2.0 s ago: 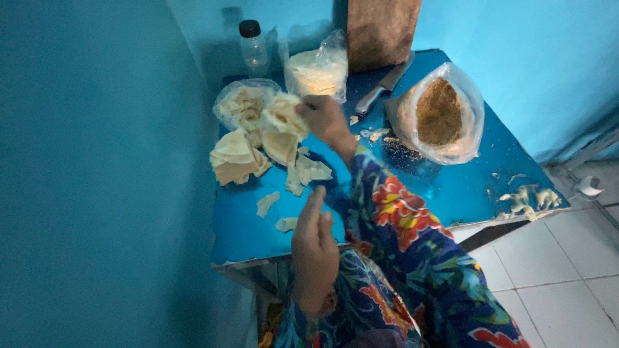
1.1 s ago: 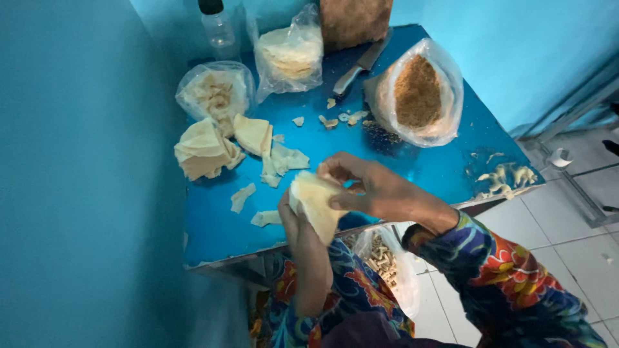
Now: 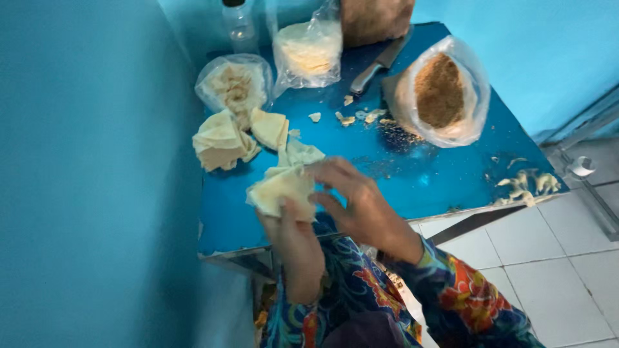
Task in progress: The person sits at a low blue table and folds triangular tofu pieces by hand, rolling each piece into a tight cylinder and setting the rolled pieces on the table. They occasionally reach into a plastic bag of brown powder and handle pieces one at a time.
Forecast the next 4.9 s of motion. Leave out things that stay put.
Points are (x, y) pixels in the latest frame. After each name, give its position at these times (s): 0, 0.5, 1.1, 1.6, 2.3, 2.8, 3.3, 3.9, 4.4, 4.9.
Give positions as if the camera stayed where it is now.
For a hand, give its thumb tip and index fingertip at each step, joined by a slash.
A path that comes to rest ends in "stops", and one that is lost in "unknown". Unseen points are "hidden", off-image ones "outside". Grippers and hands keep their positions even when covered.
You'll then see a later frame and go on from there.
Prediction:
stack of pale triangular tofu sheets: (283, 192) (322, 188) (290, 185) (263, 177) stops
thin pale tofu sheet: hidden hidden (391, 168) (367, 207) (361, 212) stops
left hand: (281, 197)/(270, 184) (318, 195)/(296, 181) (281, 184)/(261, 171) (362, 201)/(359, 181) (339, 214)/(341, 212) (345, 226)/(344, 219) (346, 226)/(347, 220) (348, 232)/(350, 226) stops
right hand: (310, 198)/(302, 163) (346, 185)/(340, 176) (396, 161)/(390, 152) (374, 195)/(368, 192) (463, 199)/(460, 178) (528, 206)/(500, 191) (530, 188)/(510, 185) (416, 216)/(375, 204) (380, 204)/(368, 194) (462, 126)/(438, 114)

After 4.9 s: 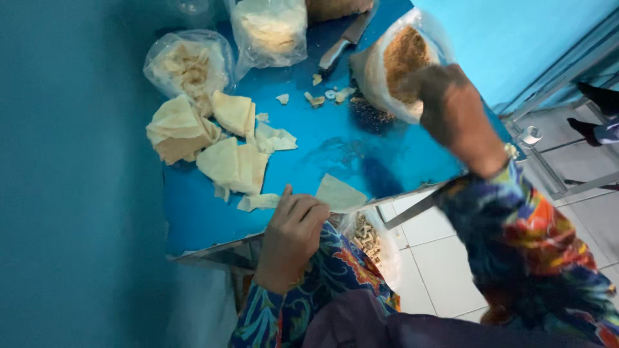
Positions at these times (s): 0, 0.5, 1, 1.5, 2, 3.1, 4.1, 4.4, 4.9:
thin pale tofu sheet: (339, 195) (339, 195) (339, 195) (339, 195) (336, 196) (332, 189) (331, 181) (333, 189) (329, 179)
left hand: (324, 215)/(325, 211) (325, 216)/(325, 210) (328, 221)/(326, 214) (332, 216)/(325, 211) (329, 215)/(325, 214) (330, 195)/(331, 195) (325, 199)/(326, 191) (324, 200)/(325, 200) (344, 190)/(317, 161)
right hand: (430, 102)/(408, 91) (385, 81)/(386, 54) (408, 75)/(424, 44) (339, 208)/(336, 189) (367, 210)/(358, 194) (345, 201)/(332, 145) (357, 193)/(336, 162) (355, 197)/(339, 160) (364, 196)/(334, 159)

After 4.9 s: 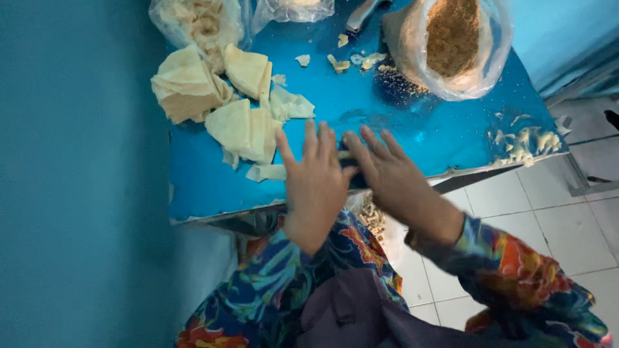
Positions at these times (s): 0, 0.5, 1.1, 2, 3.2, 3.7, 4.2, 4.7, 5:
thin pale tofu sheet: (344, 155) (404, 138) (439, 132) stops
thin pale tofu sheet: hidden hidden (211, 125) (331, 150) (350, 169) (354, 171) (353, 169) (364, 178) (371, 176)
left hand: (358, 168)/(333, 134) (265, 136)/(244, 120) (191, 110)/(192, 112) (315, 139)/(320, 139) (340, 158)/(338, 138) (350, 168)/(345, 145) (331, 162)/(334, 152) (345, 172)/(350, 166) (349, 183)/(353, 179)
right hand: (379, 175)/(351, 134) (413, 139)/(418, 105) (332, 158)/(337, 108) (346, 133)/(352, 90) (364, 156)/(369, 115) (372, 156)/(369, 123) (379, 153)/(375, 125) (370, 161)/(366, 128) (376, 158)/(373, 124)

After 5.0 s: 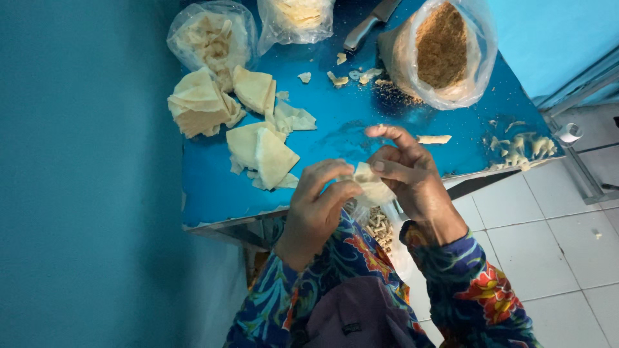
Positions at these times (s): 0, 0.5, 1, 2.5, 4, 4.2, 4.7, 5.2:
thin pale tofu sheet: (372, 184) (379, 163) (390, 162) (350, 171) stops
left hand: (350, 191)/(354, 186) (298, 176)/(300, 177) (290, 161)/(295, 140) (334, 196)/(333, 186) (344, 203)/(343, 193) (347, 201)/(345, 190) (345, 201)/(344, 190) (337, 187)/(324, 175)
right hand: (376, 166)/(372, 134) (400, 138)/(403, 120) (402, 140)/(418, 114) (564, 182)/(537, 163) (358, 166)/(341, 161) (377, 165)/(344, 155) (375, 161)/(342, 149) (425, 139)/(399, 121)

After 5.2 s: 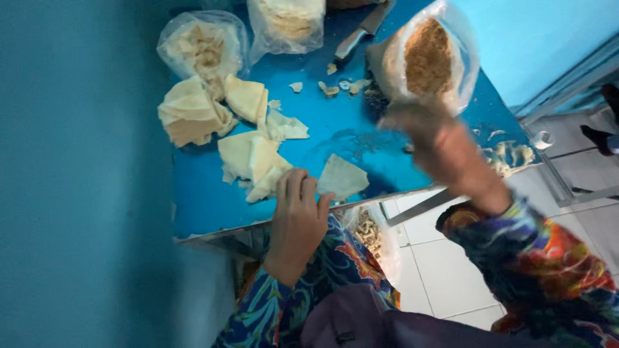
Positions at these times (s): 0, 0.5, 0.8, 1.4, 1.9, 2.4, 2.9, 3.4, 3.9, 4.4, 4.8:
thin pale tofu sheet: (341, 178) (341, 178) (341, 178) (341, 178) (341, 178) (348, 177) (344, 176) (337, 167) (340, 173) (338, 165) (335, 169)
left hand: (329, 195)/(315, 183) (319, 190)/(320, 181) (320, 190)/(321, 182) (323, 194)/(324, 185) (324, 193)/(327, 188) (332, 192)/(332, 185) (334, 199)/(338, 189) (333, 184)/(336, 178) (326, 179)/(333, 182) (324, 181)/(325, 178) (330, 201)/(327, 195)
right hand: (413, 147)/(389, 130) (442, 78)/(431, 48) (422, 91)/(421, 50) (413, 91)/(416, 59) (369, 185)/(347, 168) (374, 174)/(365, 145) (371, 190)/(353, 153) (348, 176)/(328, 136) (350, 176)/(333, 134) (356, 177)/(341, 147) (365, 190)/(342, 157)

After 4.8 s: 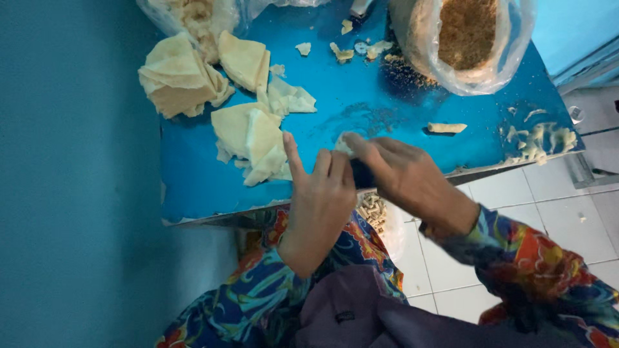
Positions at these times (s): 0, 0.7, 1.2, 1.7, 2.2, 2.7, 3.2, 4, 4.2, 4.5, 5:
thin pale tofu sheet: (344, 147) (344, 146) (386, 144) (438, 140) stops
thin pale tofu sheet: hidden hidden (321, 162) (350, 170) (347, 173) (362, 165) (387, 137) (365, 158) stops
left hand: (336, 180)/(333, 174) (273, 147)/(273, 149) (305, 136)/(304, 128) (346, 159)/(334, 138) (336, 159)/(334, 142) (345, 159)/(334, 137) (327, 152)/(319, 135) (357, 183)/(351, 159) (366, 187)/(357, 155) (363, 190)/(361, 161) (353, 191)/(349, 163)
right hand: (376, 170)/(352, 133) (349, 148)/(348, 102) (402, 158)/(422, 108) (372, 153)/(386, 107) (369, 161)/(376, 111) (382, 151)/(383, 110) (397, 118)/(408, 73) (396, 153)/(391, 113) (396, 145)/(382, 111) (493, 135)/(466, 112) (566, 158)/(548, 152)

